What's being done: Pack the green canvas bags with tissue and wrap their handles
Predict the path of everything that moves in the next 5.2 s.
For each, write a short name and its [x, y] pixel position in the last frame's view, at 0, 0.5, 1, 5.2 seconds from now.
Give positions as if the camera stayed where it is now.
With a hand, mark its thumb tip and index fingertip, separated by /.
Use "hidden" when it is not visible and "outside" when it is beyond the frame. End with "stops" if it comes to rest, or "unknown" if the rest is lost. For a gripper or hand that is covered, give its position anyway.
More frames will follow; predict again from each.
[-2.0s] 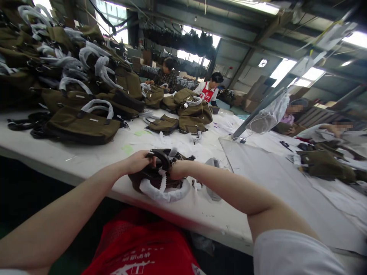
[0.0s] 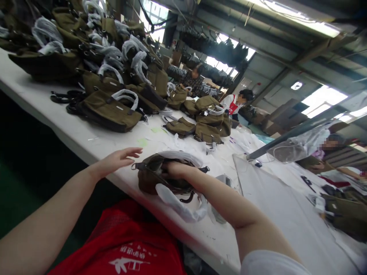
green canvas bag with white-wrapped handles: [163, 177] [168, 176] [165, 175] [188, 161]
white tissue paper sheet: [281, 210] [281, 210] [281, 210] [314, 231]
left hand: [140, 165]/[145, 155] [156, 171]/[156, 173] [151, 169]/[151, 171] unknown

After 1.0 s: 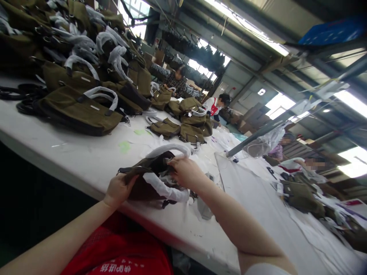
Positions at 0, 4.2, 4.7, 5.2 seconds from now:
green canvas bag with white-wrapped handles: [150, 180] [174, 163] stops
white tissue paper sheet: [258, 202] [278, 213] [291, 229] outside
right hand: [170, 174]/[167, 168] [269, 236]/[278, 240] [273, 253]/[272, 253] outside

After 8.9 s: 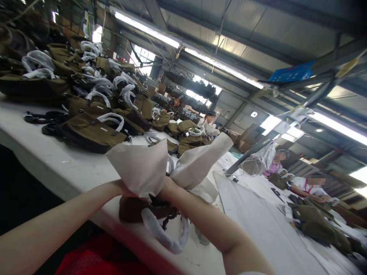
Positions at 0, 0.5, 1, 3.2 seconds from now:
green canvas bag with white-wrapped handles: [143, 208] [141, 208] [143, 202] [139, 201]
white tissue paper sheet: [169, 170] [183, 168] [198, 166] [201, 172]
left hand: [155, 190]/[151, 189] [150, 186]/[147, 180] [148, 187]/[150, 180] [164, 179]/[162, 181]

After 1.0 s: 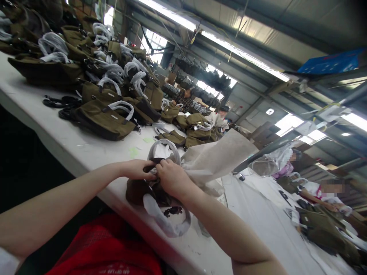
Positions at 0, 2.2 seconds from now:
white tissue paper sheet: [209, 160] [213, 167]
left hand: [157, 176]/[158, 169] [172, 170]/[169, 171]
right hand: [161, 172]/[157, 171] [191, 193]/[183, 181]

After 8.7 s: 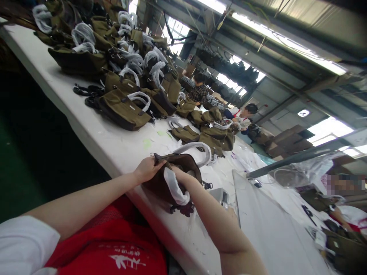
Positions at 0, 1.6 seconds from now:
green canvas bag with white-wrapped handles: [173, 180] [177, 186]
left hand: [165, 161]/[163, 163] [197, 191]/[191, 195]
right hand: [158, 172]/[156, 168] [204, 188]/[200, 189]

